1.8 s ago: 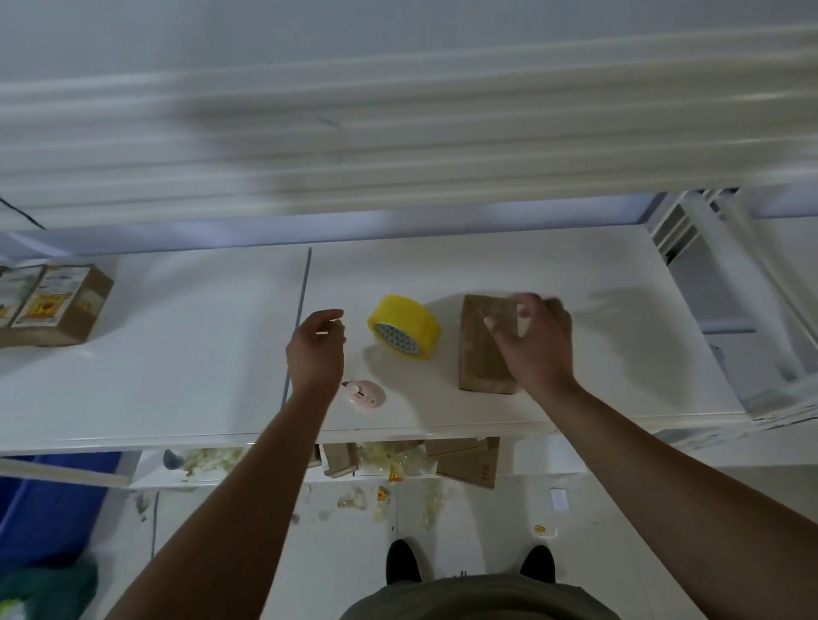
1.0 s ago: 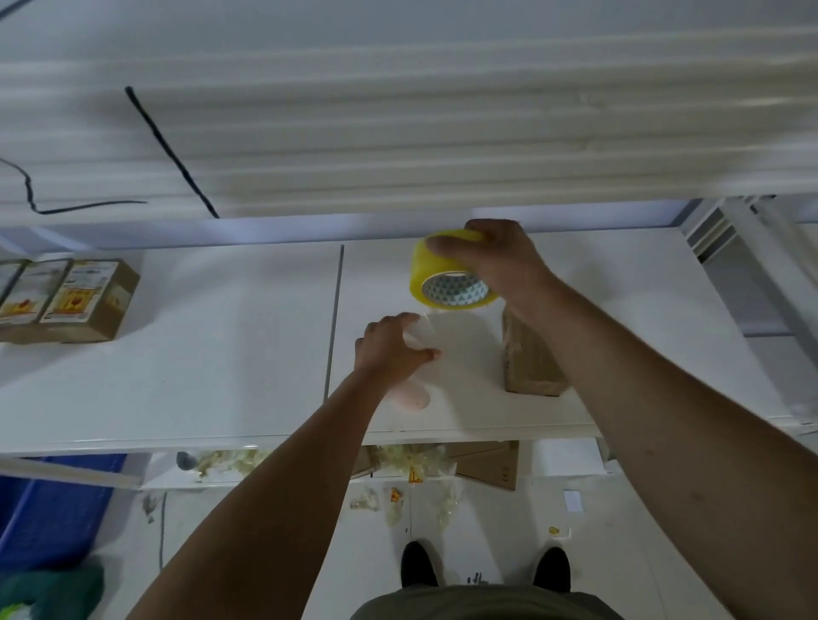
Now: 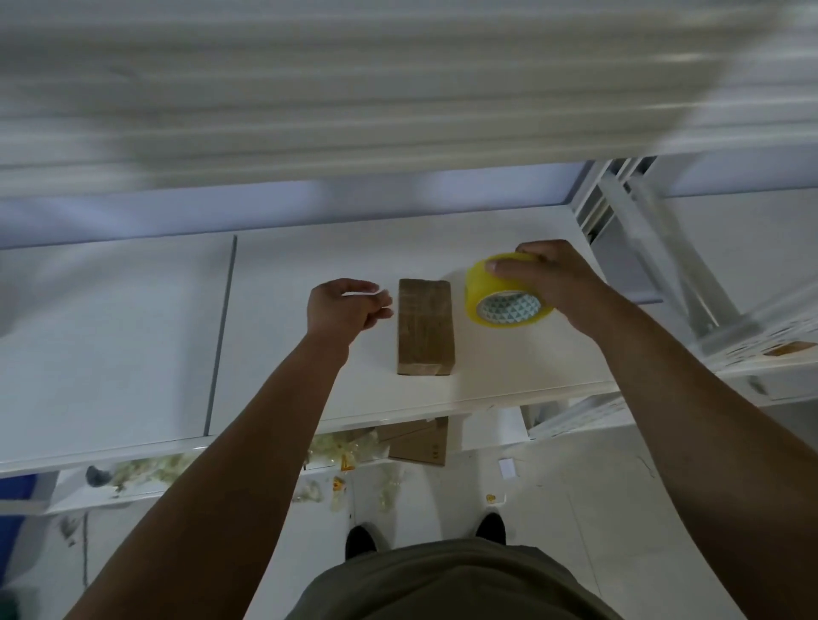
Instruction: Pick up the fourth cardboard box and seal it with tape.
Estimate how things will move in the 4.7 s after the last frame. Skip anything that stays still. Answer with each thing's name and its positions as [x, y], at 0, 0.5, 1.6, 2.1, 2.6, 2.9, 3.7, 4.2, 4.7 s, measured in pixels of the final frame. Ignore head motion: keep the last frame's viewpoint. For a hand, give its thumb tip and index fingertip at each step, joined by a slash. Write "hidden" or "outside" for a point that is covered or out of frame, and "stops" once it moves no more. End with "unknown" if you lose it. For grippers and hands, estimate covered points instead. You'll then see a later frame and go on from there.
small brown cardboard box: [426, 326] [426, 326] [285, 308] [246, 330] [249, 334] [249, 334] [230, 340] [235, 340] [238, 337]
yellow tape roll: [507, 291] [504, 320] [443, 306] [370, 317] [332, 316] stops
small pink box cutter: [296, 386] [296, 386] [296, 386] [296, 386] [304, 364] [308, 352] [318, 349] [318, 379] [318, 379]
left hand: [386, 296]/[376, 290] [385, 316]/[382, 316] [259, 303]/[258, 308] [218, 317]/[214, 325] [215, 323]/[219, 331] [215, 324]/[220, 330] [193, 335]/[194, 329] [191, 343]/[211, 337] [207, 343]/[231, 342]
right hand: [490, 264]/[526, 279] [474, 304]/[497, 288] [394, 290]/[447, 295] [335, 294]/[352, 286] [288, 378]/[313, 360] [300, 352]/[317, 353] [300, 327]/[318, 340] [272, 323]/[269, 326] [269, 323]/[259, 335]

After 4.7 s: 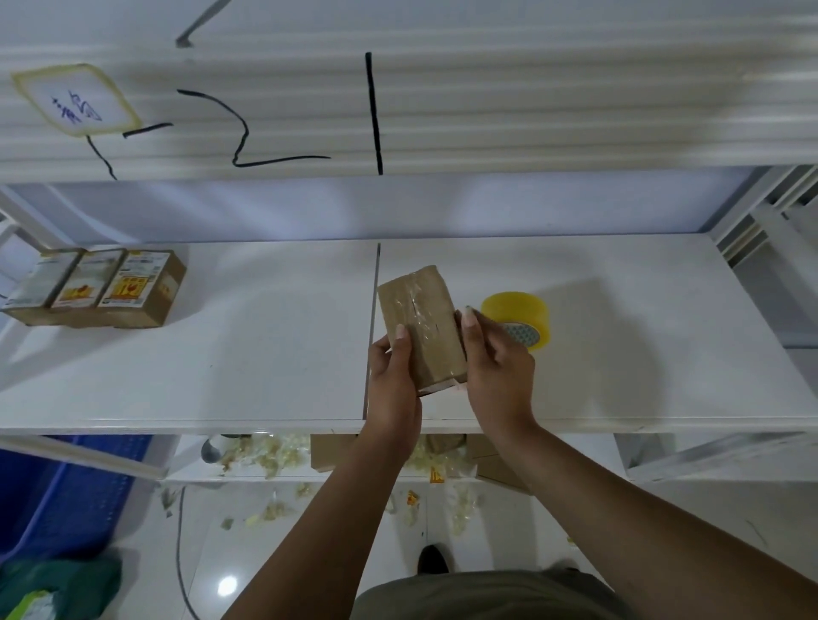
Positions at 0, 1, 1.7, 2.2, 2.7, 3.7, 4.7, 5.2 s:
small brown cardboard box: [423, 329] [405, 330] [393, 338] [393, 338] [393, 338] [393, 338] [408, 314] [403, 295]
yellow tape roll: [516, 321] [516, 321] [516, 319] [533, 326] [605, 258] [461, 337] [466, 332] [461, 295]
left hand: [400, 331]/[409, 334] [391, 325]/[400, 328] [474, 317]/[476, 296] [487, 335]/[486, 312] [502, 302]/[521, 318] [348, 304]/[343, 308] [379, 306]/[374, 309] [371, 303]/[398, 307]
right hand: [470, 316]/[453, 327] [413, 330]/[418, 339] [511, 298]/[521, 286] [529, 324]/[550, 328] [607, 237]/[632, 244] [433, 315]/[479, 329] [440, 311]/[478, 323] [451, 275]/[473, 300]

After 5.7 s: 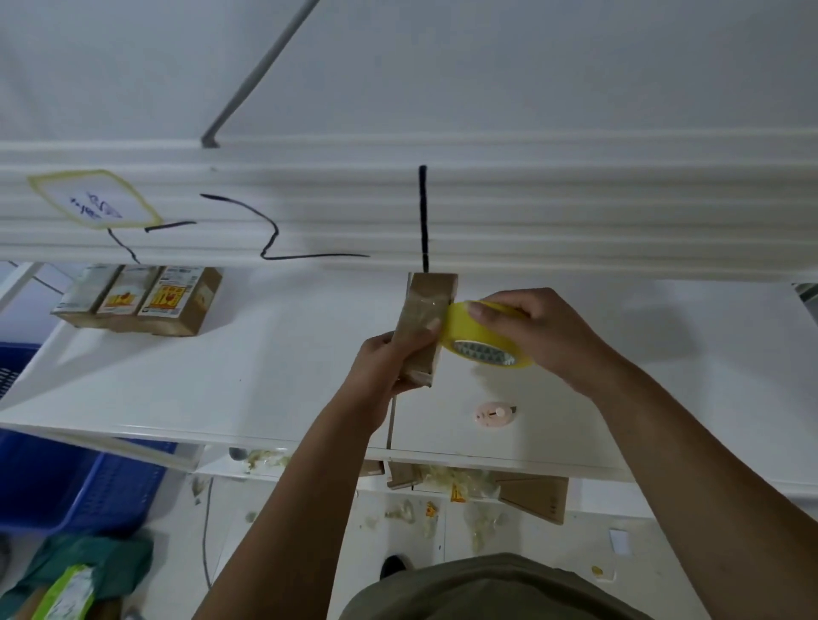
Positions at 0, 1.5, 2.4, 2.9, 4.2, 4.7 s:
small brown cardboard box: [423, 327] [417, 342] [454, 343] [429, 332] [417, 351] [416, 354]
yellow tape roll: [486, 334] [492, 345] [524, 379] [513, 345] [545, 355] [545, 355]
small pink box cutter: [495, 413] [495, 413] [495, 413] [495, 413] [481, 411] [485, 352]
left hand: [440, 327]/[435, 340] [414, 362]/[379, 340] [400, 364]/[442, 363] [411, 330]/[425, 337] [403, 348]/[403, 377] [402, 351]/[404, 377]
right hand: [474, 301]/[474, 322] [501, 334]/[504, 352] [477, 349]/[529, 371] [542, 332]/[531, 350] [487, 423]/[491, 392] [477, 338]/[491, 346]

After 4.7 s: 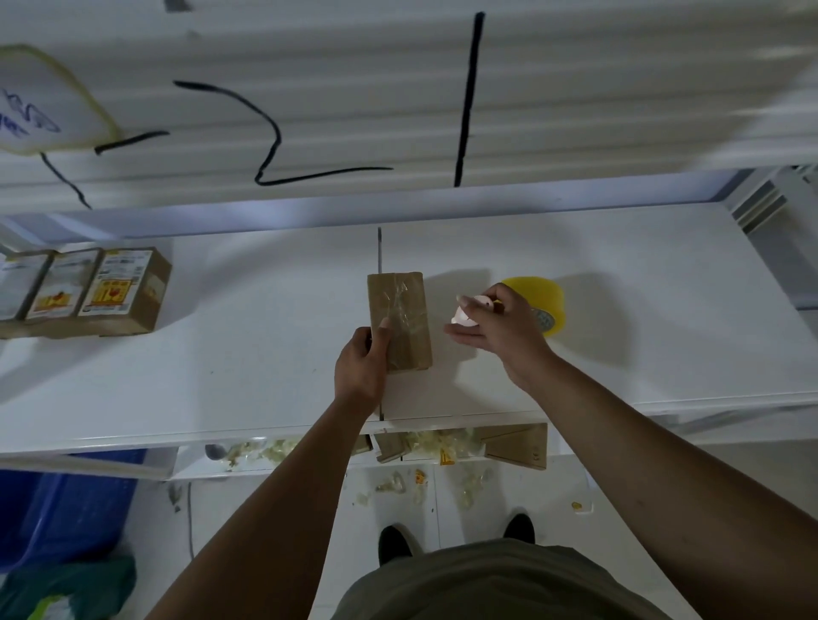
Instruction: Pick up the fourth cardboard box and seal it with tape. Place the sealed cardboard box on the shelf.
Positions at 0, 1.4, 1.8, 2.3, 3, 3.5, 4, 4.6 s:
small brown cardboard box: [400, 321] [394, 328] [402, 353] [393, 374] [385, 413] [309, 388] [122, 399] [146, 326]
small pink box cutter: [470, 311] hidden hidden [468, 361] stops
left hand: [386, 319]/[389, 347] [369, 331]/[390, 340] [375, 347]/[405, 360] [367, 375]/[376, 356] [381, 433]/[360, 389] [259, 396]/[308, 392] [89, 354]/[118, 308] [114, 352]/[134, 353]
right hand: [462, 297]/[476, 304] [434, 309]/[434, 341] [441, 342]/[414, 331] [401, 377]/[395, 355] [399, 432]/[418, 377] [323, 432]/[346, 359] [136, 393]/[156, 342] [150, 338]/[182, 324]

